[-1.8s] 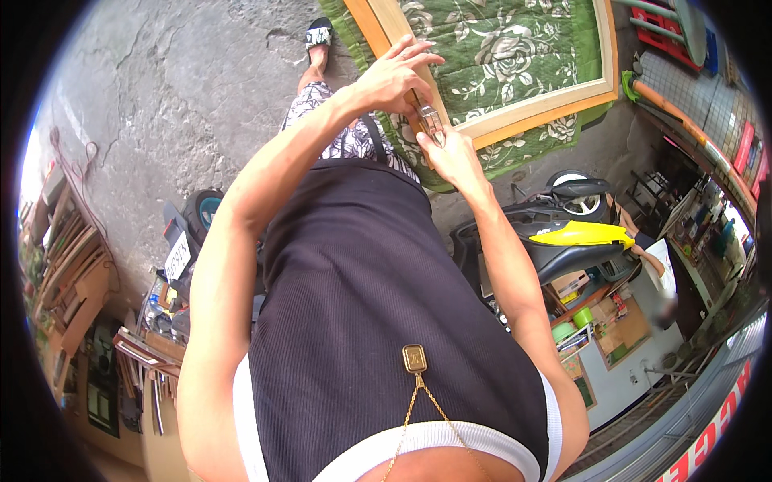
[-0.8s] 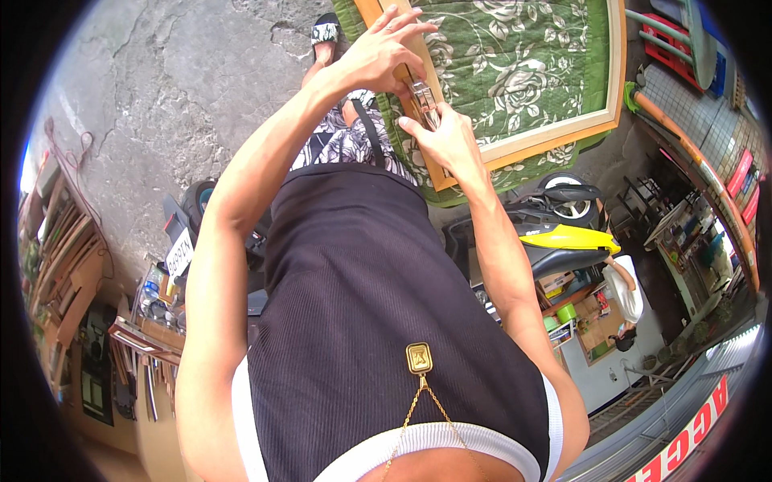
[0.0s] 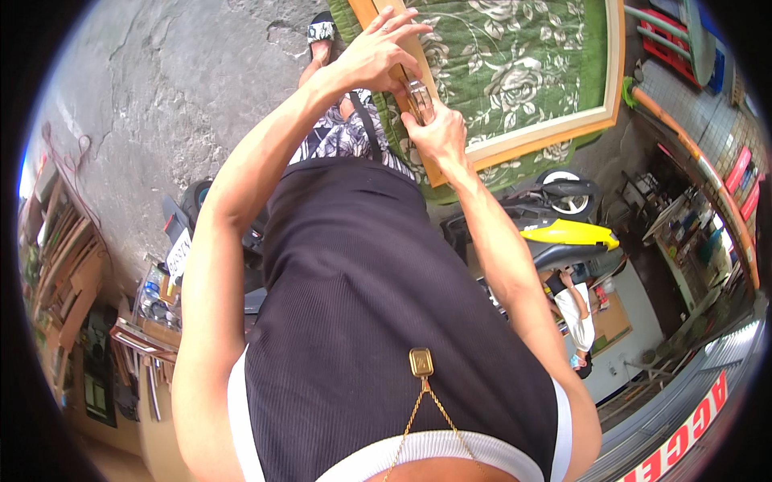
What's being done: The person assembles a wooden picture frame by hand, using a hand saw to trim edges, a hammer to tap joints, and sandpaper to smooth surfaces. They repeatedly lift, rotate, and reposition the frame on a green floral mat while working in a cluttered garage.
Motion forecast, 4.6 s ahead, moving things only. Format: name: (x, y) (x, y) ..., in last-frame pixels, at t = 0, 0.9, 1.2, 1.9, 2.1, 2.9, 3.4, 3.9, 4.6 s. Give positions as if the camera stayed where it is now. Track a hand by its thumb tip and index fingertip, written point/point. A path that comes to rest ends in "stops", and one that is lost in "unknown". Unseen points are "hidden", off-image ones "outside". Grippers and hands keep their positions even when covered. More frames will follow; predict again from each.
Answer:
metal staple gun: (420, 102) (408, 62) (400, 50) (400, 51) (398, 51) (379, 2) (377, 4) (412, 6) (496, 37)
left hand: (391, 86)/(416, 74) (377, 50)/(399, 33) (372, 41)/(394, 24) (376, 44)/(399, 27) (376, 47)/(398, 28) (358, 12)/outside (356, 13)/outside (356, 7)/outside outside
right hand: (406, 116)/(426, 118) (382, 81)/(414, 72) (377, 70)/(409, 61) (387, 71)/(404, 73) (387, 69)/(410, 73) (361, 29)/(394, 24) (362, 34)/(392, 28) (393, 25)/(414, 35) (466, 44)/(494, 45)

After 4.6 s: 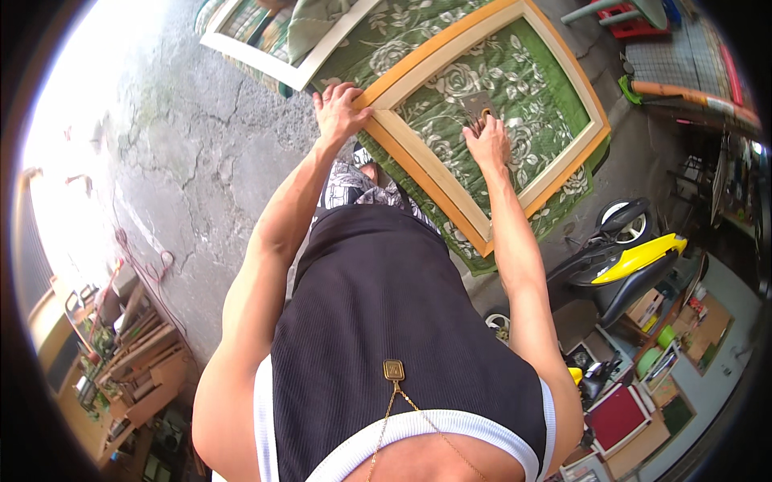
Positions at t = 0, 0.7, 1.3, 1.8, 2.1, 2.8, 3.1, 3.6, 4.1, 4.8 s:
metal staple gun: (481, 114) (490, 129) stops
small hammer: hidden (269, 20) (269, 20) (269, 20) (269, 20) (269, 14) outside (343, 55) (395, 121) (390, 119)
left hand: (369, 112)/(359, 92) (371, 122)/(365, 102) (375, 129)/(365, 108) (366, 148)/(373, 118) (361, 122)/(366, 104) (269, 25)/(260, 20) (264, 3)/(255, 16) (313, 88)/(302, 113) (381, 137)/(365, 144) (386, 130)/(373, 135)
right hand: (465, 130)/(485, 121) (475, 219)/(487, 211) (505, 191)/(513, 191) (460, 163)/(470, 164) (459, 179)/(468, 183) (452, 173)/(458, 178) (455, 162)/(461, 166) (371, 103)/(364, 99) (404, 141)/(409, 128) (406, 139)/(401, 112)

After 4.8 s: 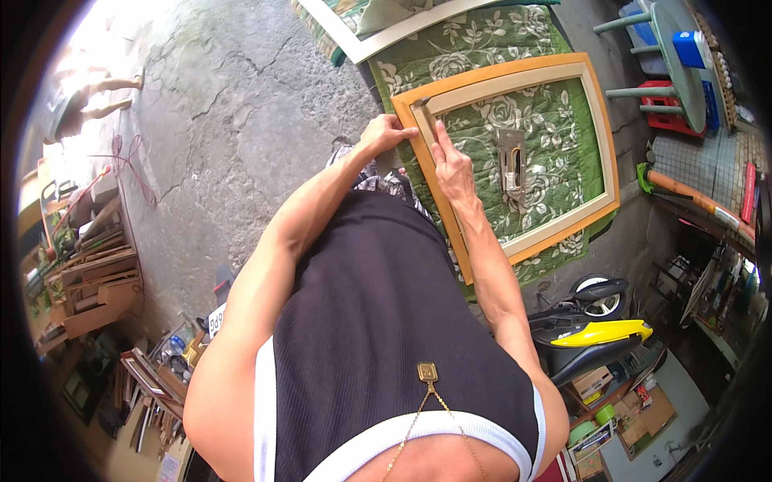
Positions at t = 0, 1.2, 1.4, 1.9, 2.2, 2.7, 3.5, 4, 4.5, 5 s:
orange-edged wooden picture frame: (513, 157) (513, 157) (513, 157) (513, 157) (513, 157) (513, 157) (513, 165) (517, 172) (530, 176) (512, 164)
small hammer: (429, 123) (452, 3) outside outside outside outside stops
left hand: (415, 132)/(400, 133) (445, 18)/(440, 13) outside (381, 0)/outside outside (484, 75)/(492, 46) (558, 89)/(581, 66) (573, 90)/(586, 75) (473, 82)/(462, 52) (428, 97)/(425, 53)
right hand: (434, 147)/(439, 120) (453, 140)/(460, 132) (474, 181)/(480, 180) (475, 167)/(480, 168) (494, 153)/(500, 154) (436, 201)/(416, 210) (462, 221)/(453, 229) (465, 230)/(455, 243) (544, 271)/(543, 282) (537, 228)/(554, 238)

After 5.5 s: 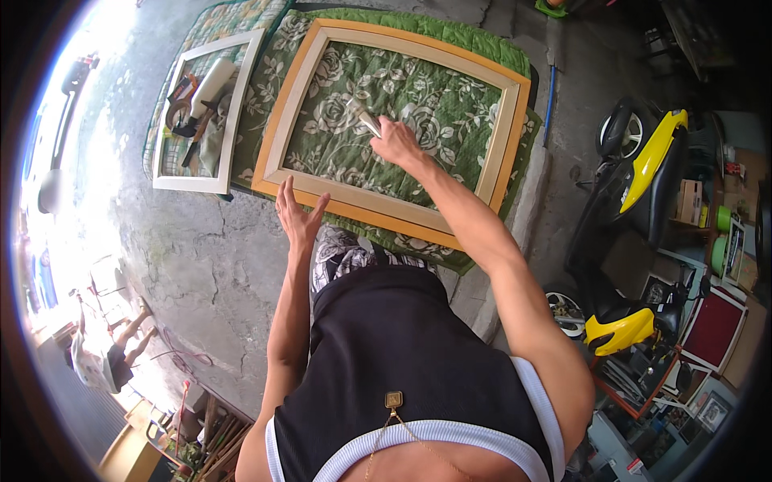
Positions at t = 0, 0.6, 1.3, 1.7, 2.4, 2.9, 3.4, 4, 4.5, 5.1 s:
metal staple gun: (370, 123) (404, 232) (489, 253) (489, 250) (495, 254) (441, 235) (443, 236) (439, 237) (397, 220) (396, 222)
left hand: (328, 196)/(291, 176) (431, 242)/(421, 226) (476, 255)/(465, 228) (468, 249)/(473, 239) (477, 256)/(482, 240) (424, 238)/(428, 220) (422, 235)/(427, 222) (421, 237)/(424, 220) (384, 228)/(381, 206) (382, 226)/(383, 207)
right hand: (376, 141)/(380, 127) (419, 255)/(420, 233) (496, 266)/(498, 254) (495, 264)/(502, 251) (501, 266)/(509, 256) (446, 249)/(456, 233) (447, 248)/(459, 238) (442, 247)/(453, 234) (404, 235)/(416, 221) (402, 233)/(415, 222)

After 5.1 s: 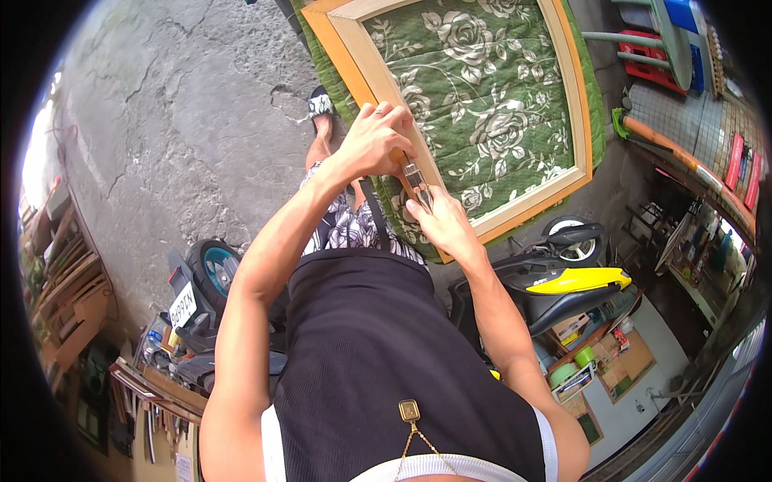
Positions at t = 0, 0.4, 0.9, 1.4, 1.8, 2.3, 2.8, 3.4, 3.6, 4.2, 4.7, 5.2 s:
metal staple gun: (419, 187) (411, 155) (393, 127) (391, 128) (385, 123) (354, 62) (360, 62) (479, 82) (489, 100) stops
left hand: (393, 172)/(413, 158) (387, 156)/(405, 130) (364, 122)/(386, 103) (365, 120)/(386, 103) (358, 120)/(378, 91) (332, 63)/(350, 23) (337, 62)/(342, 15) (340, 43)/(308, 4) (350, 66)/(349, 28) (370, 186)/(396, 139) (370, 210)/(396, 164) (371, 209)/(396, 168)
right hand: (411, 199)/(424, 195) (403, 176)/(417, 174) (384, 147)/(403, 145) (384, 146)/(399, 146) (370, 145)/(395, 145) (344, 87)/(371, 86) (353, 85)/(376, 90) (452, 107)/(481, 94) (459, 156)/(483, 150) (440, 233)/(474, 228) (428, 234)/(469, 226) (429, 233)/(466, 225)

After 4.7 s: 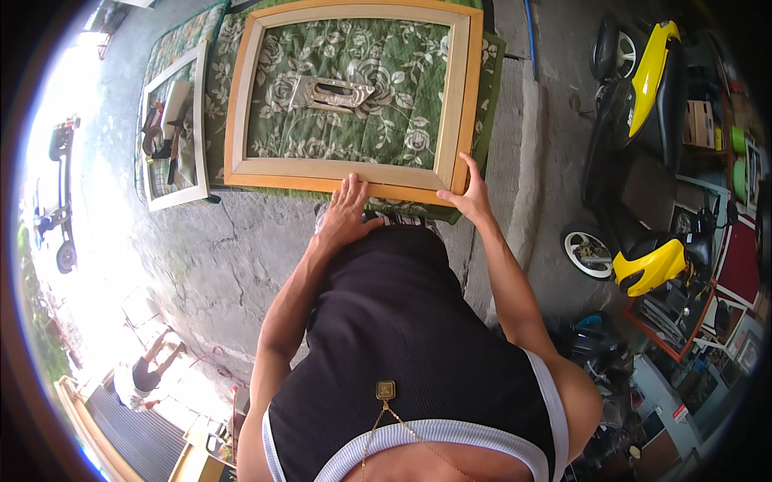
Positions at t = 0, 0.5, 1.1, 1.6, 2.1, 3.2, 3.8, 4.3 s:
small hammer: (175, 151) (175, 151) (175, 151) (182, 147) (261, 92) (475, 15) (473, 23) (481, 70)
left hand: (380, 222)/(363, 181) (378, 221)/(365, 182) (295, 172)/(290, 157) (185, 165)/(178, 166) (264, 121)/(264, 141) (433, 32)/(427, 4) stops
right hand: (438, 193)/(461, 153) (441, 192)/(462, 154) (452, 196)/(474, 159) (430, 204)/(460, 188) (304, 120)/(311, 114) (479, 39)/(486, 22) (481, 45)/(486, 32) (487, 100)/(494, 82)

